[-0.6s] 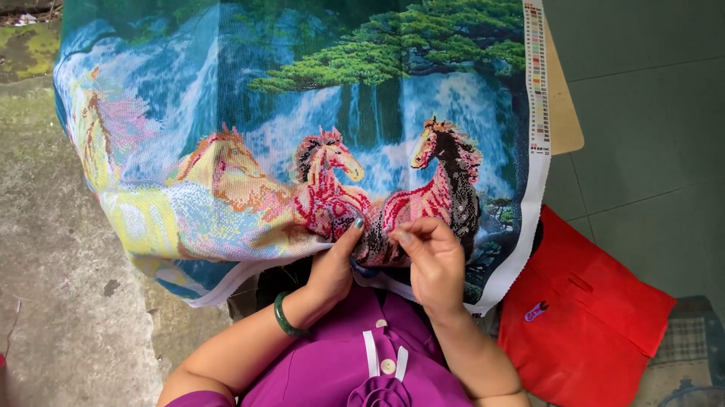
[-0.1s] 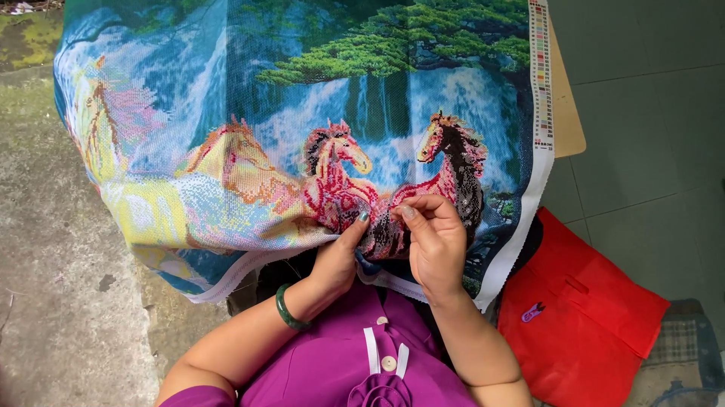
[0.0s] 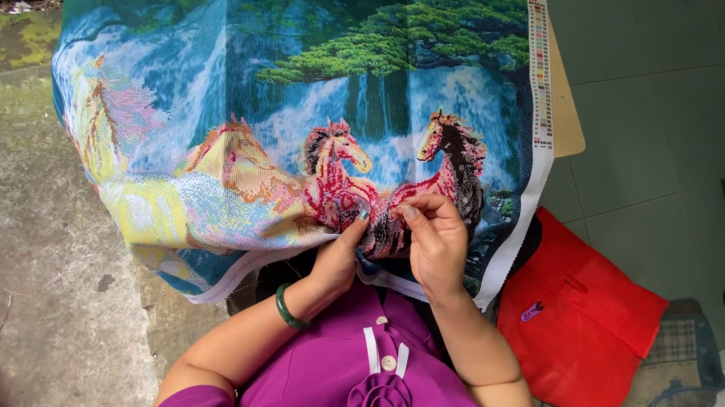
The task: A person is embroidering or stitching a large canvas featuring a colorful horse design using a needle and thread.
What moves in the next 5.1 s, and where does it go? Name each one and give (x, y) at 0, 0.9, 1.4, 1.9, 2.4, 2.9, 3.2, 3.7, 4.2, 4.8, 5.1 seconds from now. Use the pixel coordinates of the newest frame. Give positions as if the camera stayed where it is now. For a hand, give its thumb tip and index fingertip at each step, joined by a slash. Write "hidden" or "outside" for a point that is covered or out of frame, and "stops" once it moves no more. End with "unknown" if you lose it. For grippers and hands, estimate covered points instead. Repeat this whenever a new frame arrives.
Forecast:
sewing needle with thread: (392, 210) (372, 253) (357, 256) (384, 232) stops
left hand: (372, 209)/(372, 208) (369, 211)/(372, 212) (372, 213)/(377, 216) (382, 216)/(372, 215) (377, 211)/(367, 217) (384, 217)/(371, 217) (382, 220)/(368, 220) (381, 217)/(372, 224) (388, 216)/(377, 222) (391, 217)/(368, 214) (402, 231)/(380, 222)
right hand: (409, 206)/(410, 202) (390, 255)/(390, 256) (368, 266)/(369, 268) (394, 235)/(389, 230) (393, 238)/(384, 234) (392, 237)/(381, 235) (391, 234)/(381, 234) (394, 228)/(386, 232) (389, 228)/(384, 233) (388, 229)/(399, 218) (389, 235)/(388, 225)

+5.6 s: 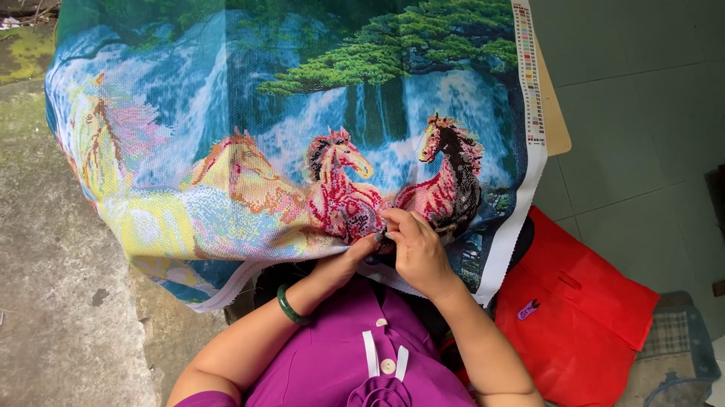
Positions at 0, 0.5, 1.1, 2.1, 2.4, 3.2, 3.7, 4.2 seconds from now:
sewing needle with thread: (383, 230) (387, 233) (389, 234) (387, 232) (386, 233) (372, 235) (406, 229) (410, 221)
left hand: (407, 228)/(387, 223) (396, 229)/(383, 227) (401, 224)/(385, 220) (397, 218)/(376, 214) (405, 217)/(385, 218) (399, 228)/(388, 226) (394, 224)/(387, 220) (371, 228)/(387, 220)
right hand: (389, 231)/(381, 213) (399, 232)/(389, 231) (397, 232)/(391, 231) (392, 229)/(390, 231) (390, 229)/(389, 231) (375, 233)/(375, 235) (417, 217)/(411, 222) (421, 216)/(417, 227)

